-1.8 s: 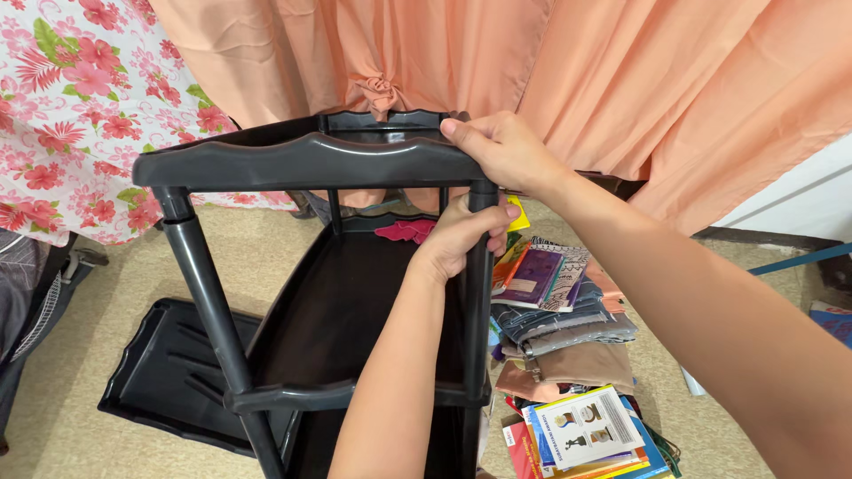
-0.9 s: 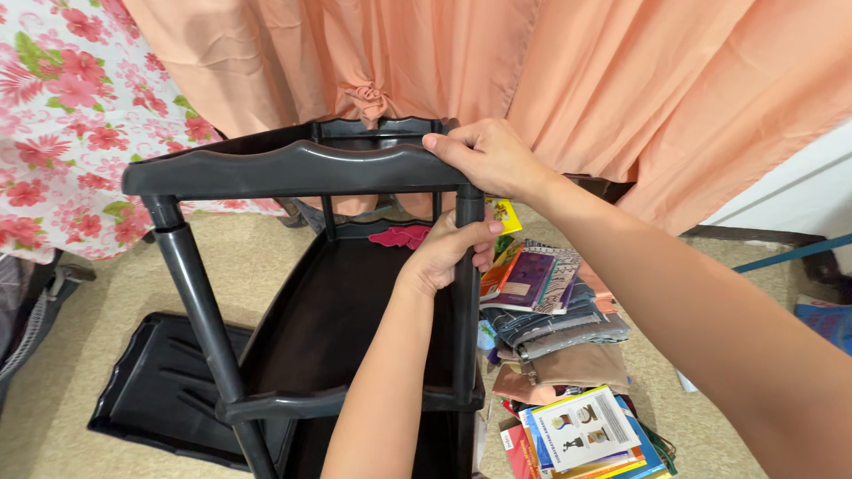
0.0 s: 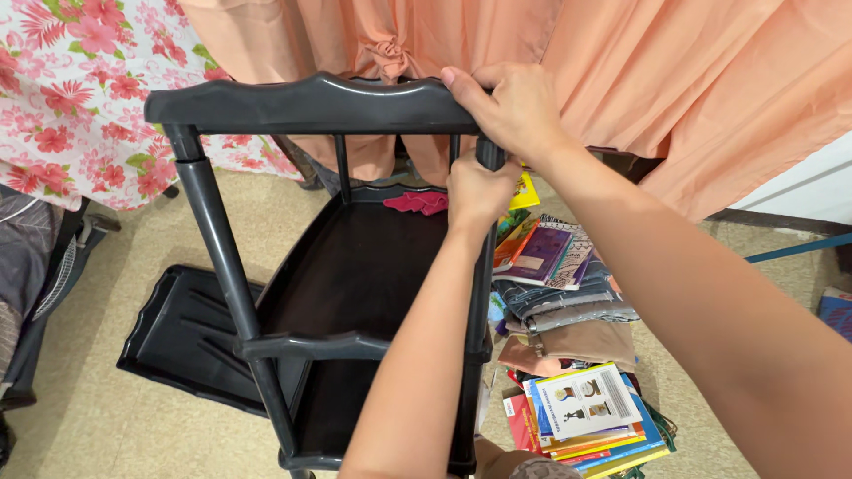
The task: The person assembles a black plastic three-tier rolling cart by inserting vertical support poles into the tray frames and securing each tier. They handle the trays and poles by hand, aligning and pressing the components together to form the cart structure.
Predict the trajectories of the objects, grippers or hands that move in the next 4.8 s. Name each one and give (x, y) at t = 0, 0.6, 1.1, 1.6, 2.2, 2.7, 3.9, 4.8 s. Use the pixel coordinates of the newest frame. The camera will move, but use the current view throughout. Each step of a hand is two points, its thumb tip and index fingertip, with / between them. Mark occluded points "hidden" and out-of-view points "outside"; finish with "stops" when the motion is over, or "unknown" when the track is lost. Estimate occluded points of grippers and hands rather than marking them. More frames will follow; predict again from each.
black plastic cart tray: (330, 105) (323, 112) (331, 105) (319, 100) (335, 71) (331, 64) (317, 98) (322, 98)
black plastic pole: (483, 259) (484, 261) (492, 261) (480, 249) (482, 223) (488, 222) (484, 250) (491, 258)
left hand: (517, 156)/(505, 167) (527, 167)/(517, 177) (527, 152)/(508, 152) (522, 158)/(518, 166) (446, 140)/(455, 126) (453, 34)/(420, 53) (471, 116)/(406, 99) (487, 119)/(433, 61)
right hand: (448, 76)/(471, 98) (447, 87)/(467, 99) (451, 72)/(470, 92) (464, 71)/(470, 96) (485, 156)/(444, 172) (472, 169)/(480, 174) (508, 158)/(439, 169) (475, 161)/(479, 176)

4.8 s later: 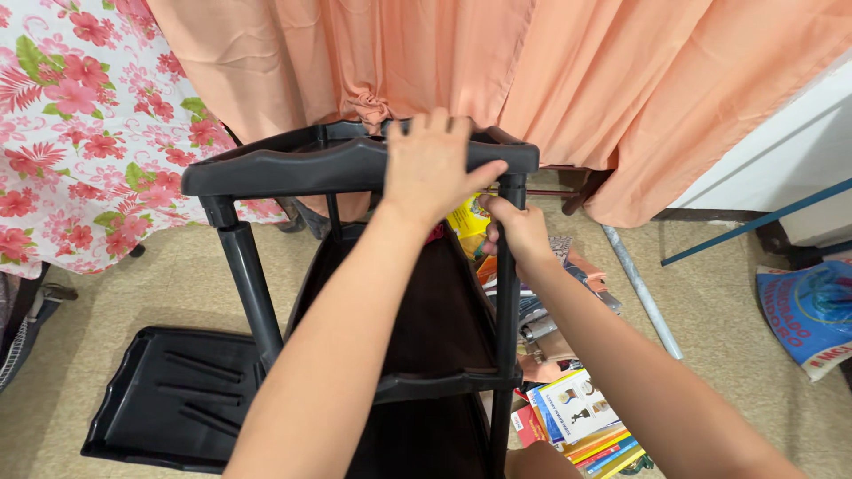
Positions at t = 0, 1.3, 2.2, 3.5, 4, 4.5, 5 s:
black plastic cart tray: (361, 160) (360, 131) (364, 130) (355, 149) (350, 141) (358, 141) (357, 142)
black plastic pole: (507, 283) (501, 254) (489, 270) (505, 269) (498, 267) (507, 270) (506, 274)
left hand: (505, 168)/(455, 124) (516, 134)/(455, 127) (517, 145)/(450, 140) (461, 175)/(432, 130) (480, 130)/(424, 129) stops
right hand: (484, 200)/(487, 212) (473, 176)/(483, 187) (468, 180)/(478, 191) (504, 186)/(477, 218) (484, 202)/(489, 211) (473, 194)/(486, 207) (489, 199)/(491, 217)

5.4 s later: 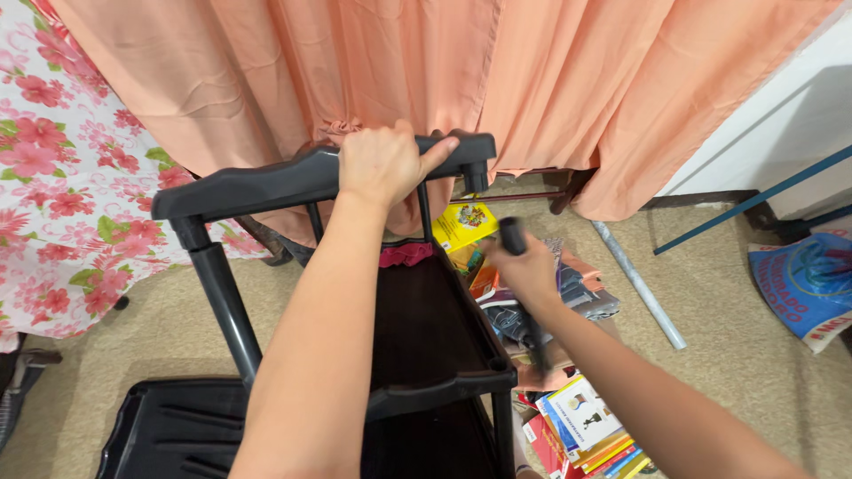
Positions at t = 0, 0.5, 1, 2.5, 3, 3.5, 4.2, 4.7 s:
black plastic cart tray: (325, 174) (327, 187) (322, 187) (357, 273) (379, 348) (386, 375) (380, 337) (361, 333)
black plastic pole: (524, 295) (543, 261) (448, 213) (267, 430) outside outside outside outside
left hand: (458, 142)/(402, 148) (457, 168)/(415, 156) (474, 220)/(431, 200) (300, 375)/(252, 374) (340, 401)/(312, 371) (390, 418)/(350, 368) (305, 465)/(287, 455) outside/(217, 474)
right hand: (483, 242)/(495, 244) (504, 201)/(513, 186) (464, 153)/(456, 179) (450, 321)/(466, 279) (493, 449)/(517, 410) outside/(531, 458) (511, 399)/(523, 357) (420, 386)/(419, 339)

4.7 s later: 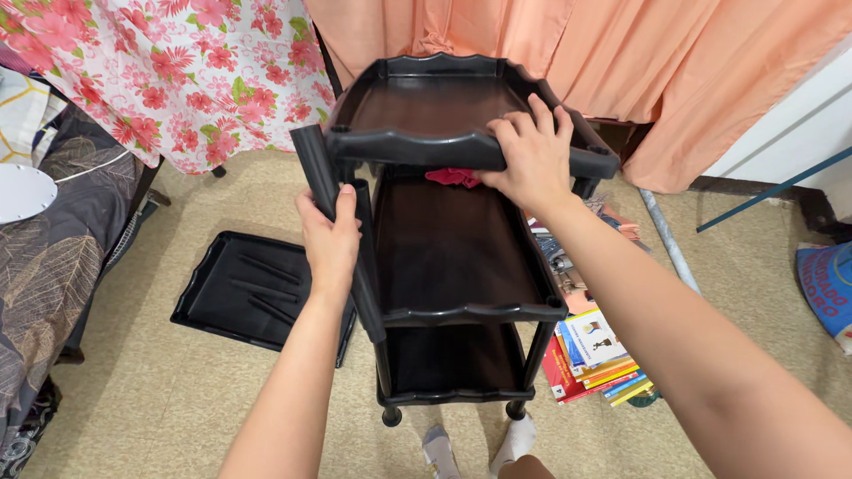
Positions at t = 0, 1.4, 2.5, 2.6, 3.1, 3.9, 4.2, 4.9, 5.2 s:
black plastic cart tray: (450, 116) (446, 83) (443, 83) (443, 85) (440, 101) (439, 95) stops
black plastic pole: (341, 237) (419, 153) (377, 151) stops
black plastic pole: (365, 239) (365, 239) (365, 239) (365, 239) (359, 222) (359, 217) (359, 217) (358, 214) (354, 224)
left hand: (348, 187)/(327, 190) (444, 174)/(426, 147) (416, 262)/(401, 245) (413, 253)/(401, 238) (396, 203)/(338, 191) (399, 215)/(342, 206) (380, 204)/(366, 212) (378, 184)/(344, 187) (381, 201)/(370, 212)
right hand: (482, 179)/(493, 128) (467, 127)/(481, 75) (471, 130)/(484, 82) (472, 131)/(485, 84) (450, 156)/(498, 123) (450, 145)/(500, 119) (450, 144)/(500, 121) (449, 141)/(500, 116) (450, 147)/(501, 123)

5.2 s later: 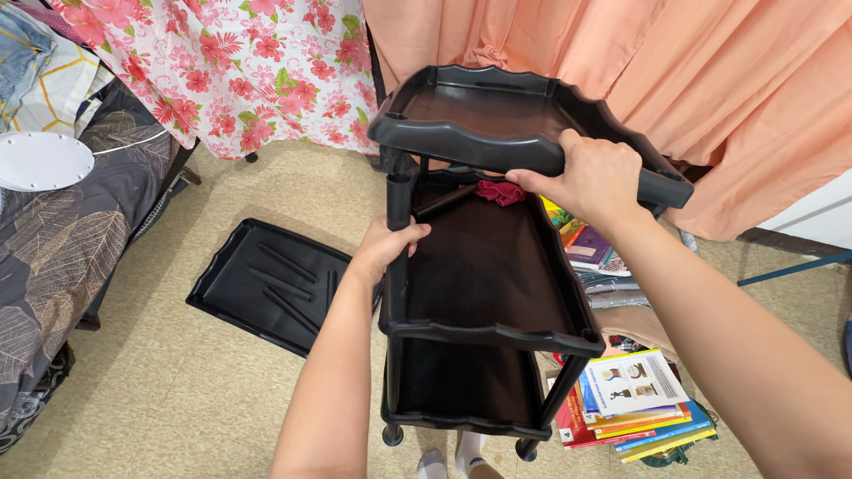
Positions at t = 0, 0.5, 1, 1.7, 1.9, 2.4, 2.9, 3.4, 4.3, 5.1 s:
black plastic pole: (398, 247) (404, 242) (401, 241) (401, 243) (401, 242) (404, 237) (405, 235) (406, 225) (397, 244) (409, 239)
left hand: (428, 226)/(415, 236) (422, 226)/(408, 234) (423, 236)/(387, 223) (436, 255)/(387, 244) (419, 250)/(396, 252) (421, 237)/(392, 231) (432, 232)/(423, 232) (425, 219)/(408, 220) (425, 234)/(411, 241) (433, 213)/(420, 211)

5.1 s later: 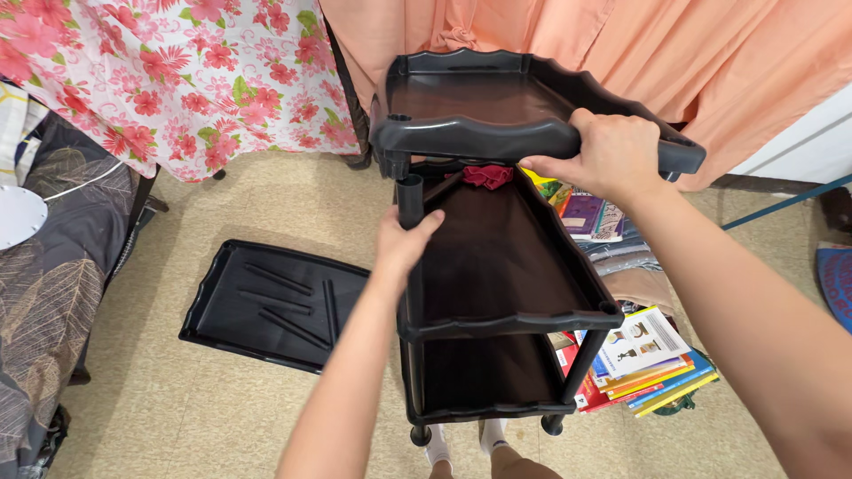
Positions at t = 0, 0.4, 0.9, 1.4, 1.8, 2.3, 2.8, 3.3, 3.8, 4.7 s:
black plastic pole: (413, 247) (412, 236) (403, 253) (401, 244) (401, 246) (407, 239) (407, 233) (405, 243) (404, 229) (404, 240)
left hand: (436, 218)/(421, 217) (447, 230)/(396, 217) (433, 235)/(425, 240) (420, 228)/(393, 233) (424, 235)/(385, 229) (432, 219)/(418, 229) (440, 226)/(392, 216) (433, 231)/(422, 233) (428, 178)/(415, 188) (446, 257)/(391, 241)

